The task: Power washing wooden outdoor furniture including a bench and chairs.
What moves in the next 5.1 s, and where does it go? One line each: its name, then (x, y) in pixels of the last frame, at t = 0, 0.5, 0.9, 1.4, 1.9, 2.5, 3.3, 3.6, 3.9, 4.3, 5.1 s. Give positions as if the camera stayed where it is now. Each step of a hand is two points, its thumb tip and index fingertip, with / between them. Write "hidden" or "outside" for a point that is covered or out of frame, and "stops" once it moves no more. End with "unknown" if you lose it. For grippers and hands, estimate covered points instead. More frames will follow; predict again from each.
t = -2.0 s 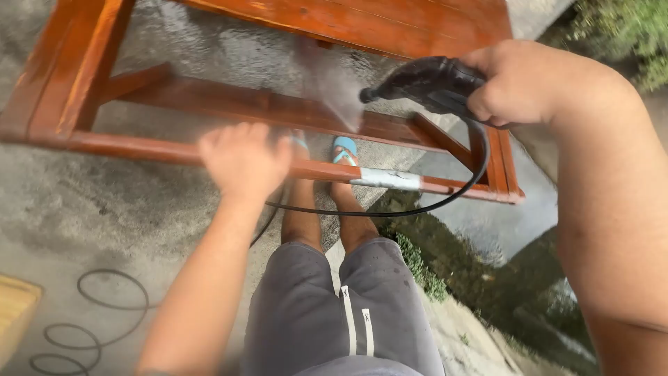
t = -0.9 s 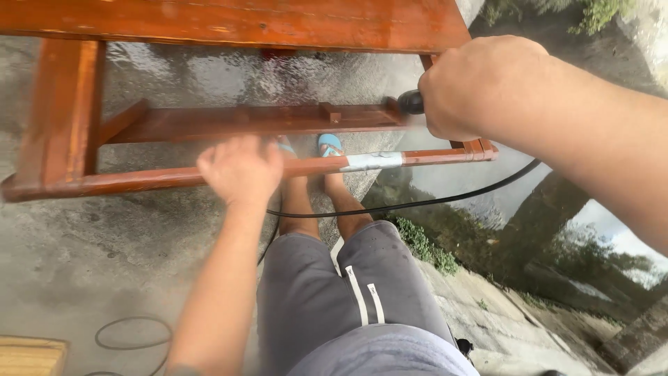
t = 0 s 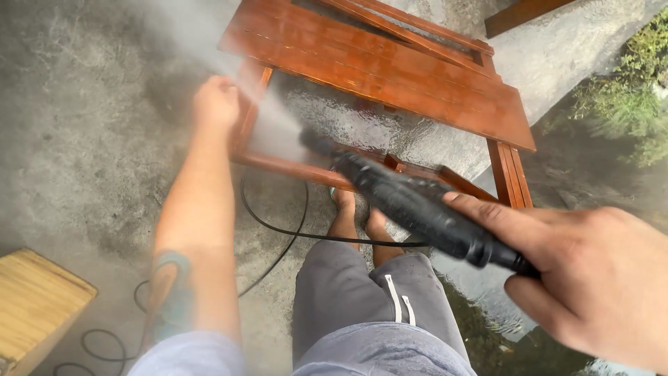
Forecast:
black pressure washer spray gun: (417, 209) (568, 197) (613, 269) (664, 214) (557, 64) (506, 39) (470, 6) outside outside outside (390, 23)
reddish-brown wooden folding bench: (376, 99) (371, 110) (366, 100) (370, 93) (362, 96) (354, 118) (353, 120) (358, 121) (366, 119) (374, 119) (372, 101)
left hand: (228, 91)/(225, 82) (382, 199)/(378, 179) (387, 202)/(380, 184) (391, 210)/(382, 186) (408, 214)/(383, 190) (356, 194)/(367, 156) (349, 191)/(357, 167) (347, 187)/(354, 162) (343, 191)/(349, 165) (337, 197)/(345, 168) (295, 179)/(289, 137)
right hand: (528, 284)/(463, 200) (605, 264)/(600, 211) (621, 332)/(631, 291) outside (574, 84)/(574, 77) (510, 49)/(521, 48) (488, 26)/(486, 22) (477, 15)/(475, 10) outside (446, 11)/(441, 4) (420, 49)/(409, 17)

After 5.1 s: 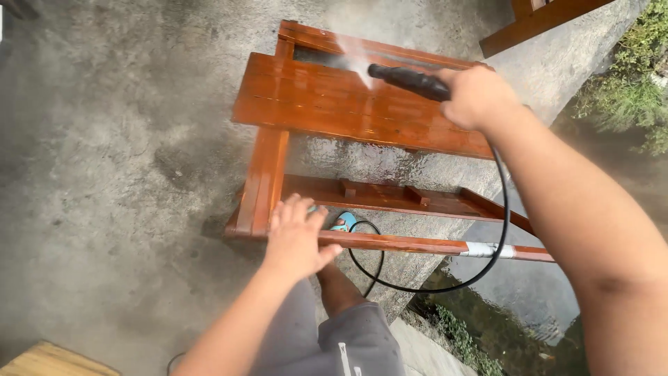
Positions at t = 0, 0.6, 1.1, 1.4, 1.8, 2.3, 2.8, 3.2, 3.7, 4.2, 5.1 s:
black pressure washer spray gun: (415, 81) (288, 15) outside outside outside outside outside (285, 88) (478, 354) outside outside
left hand: (339, 254)/(324, 207) (250, 209)/(246, 183) (114, 176)/(121, 167) (115, 170)/(122, 162) (130, 171)/(137, 162) (121, 170)/(130, 158) (150, 193)/(161, 175) (204, 243)/(213, 228) (275, 255)/(294, 215) (346, 235)/(345, 222) (266, 250)/(295, 228)
right hand: (454, 104)/(434, 73) (314, 42)/(313, 24) outside outside (272, 0)/(282, 3) outside outside (304, 137)/(313, 109) outside outside outside

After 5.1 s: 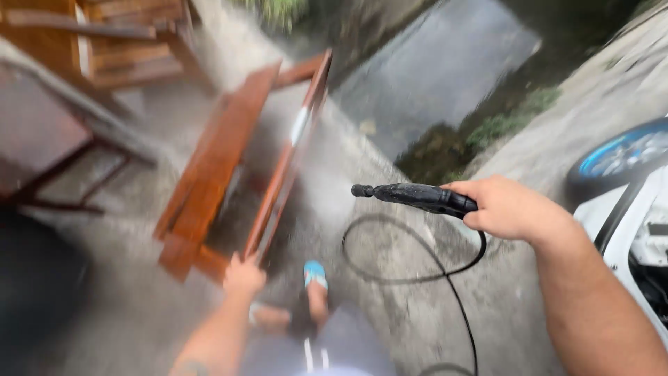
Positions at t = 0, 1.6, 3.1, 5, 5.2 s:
black pressure washer spray gun: (420, 196) (357, 165) (331, 263) hidden outside
reddish-brown wooden folding bench: (245, 167) (240, 184) (278, 213) (345, 214) (345, 207)
left hand: (261, 274)/(256, 250) (271, 293)/(263, 255) (171, 196)/(172, 204) (469, 335)/(462, 301) (457, 321)/(445, 299)
right hand: (462, 221)/(438, 191) (377, 203)/(372, 187) (341, 309)/(346, 278) unknown

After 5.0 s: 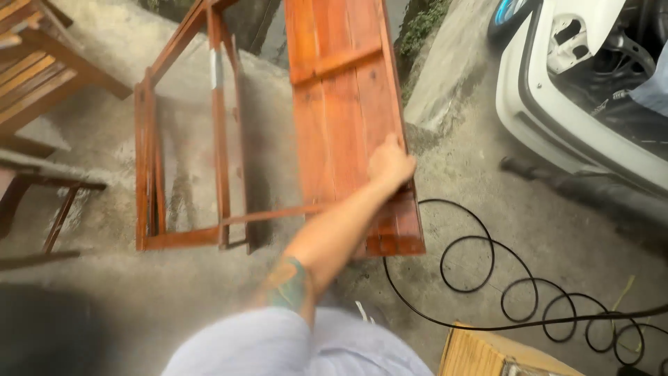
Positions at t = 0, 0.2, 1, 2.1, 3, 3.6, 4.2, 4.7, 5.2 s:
black pressure washer spray gun: hidden (565, 240) (433, 261) (365, 234) (297, 233) (279, 208) (276, 203) (268, 186) (273, 152)
reddish-brown wooden folding bench: (292, 136) (306, 127) (266, 186) (238, 196) (221, 181) stops
left hand: (410, 162)/(398, 140) (411, 170)/(397, 159) (317, 193)/(312, 191) (282, 219)/(278, 217) (233, 200)/(207, 180) stops

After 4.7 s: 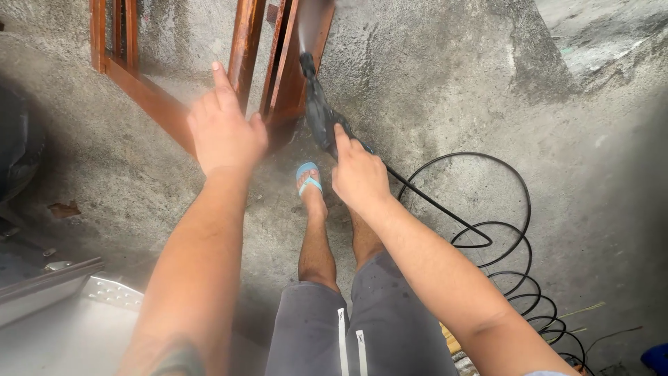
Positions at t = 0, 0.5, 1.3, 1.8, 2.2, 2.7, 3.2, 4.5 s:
black pressure washer spray gun: (322, 117) (355, 53) (348, 65) (327, 105) (323, 122) (327, 194) (344, 186) outside
reddish-brown wooden folding bench: (240, 52) (241, 63) (245, 83) (245, 83) (244, 85) (250, 87) (250, 80) outside
right hand: (342, 169)/(343, 124) (369, 108)/(376, 63) (368, 99)/(369, 64) (356, 135)/(350, 104) (350, 156)/(343, 123) (361, 244)/(353, 198) (375, 235)/(368, 187) (413, 27)/outside

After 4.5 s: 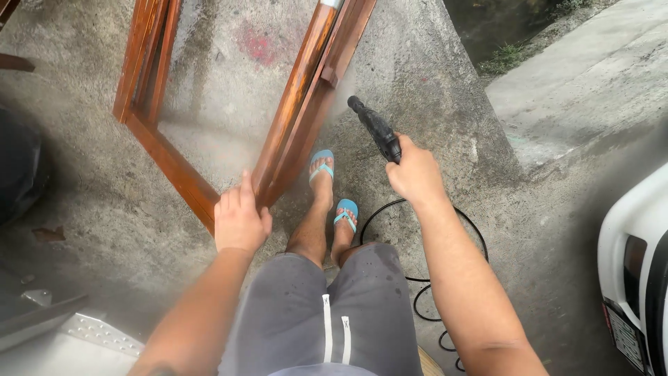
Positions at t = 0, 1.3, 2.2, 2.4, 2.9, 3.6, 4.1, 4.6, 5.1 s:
black pressure washer spray gun: (378, 129) (398, 38) outside outside (414, 25) (395, 64) (433, 8) outside outside
reddish-brown wooden folding bench: (277, 104) (331, 22) (329, 18) (330, 16) (327, 22) (330, 23) (329, 15) (331, 3) outside
left hand: (265, 211)/(243, 171) (336, 48)/outside (336, 52)/outside stops
right hand: (393, 167)/(397, 136) (415, 79)/(416, 45) (423, 51)/(434, 8) (429, 41)/outside (437, 74)/(442, 31) (414, 101)/(413, 72) (446, 56)/(453, 19) outside outside

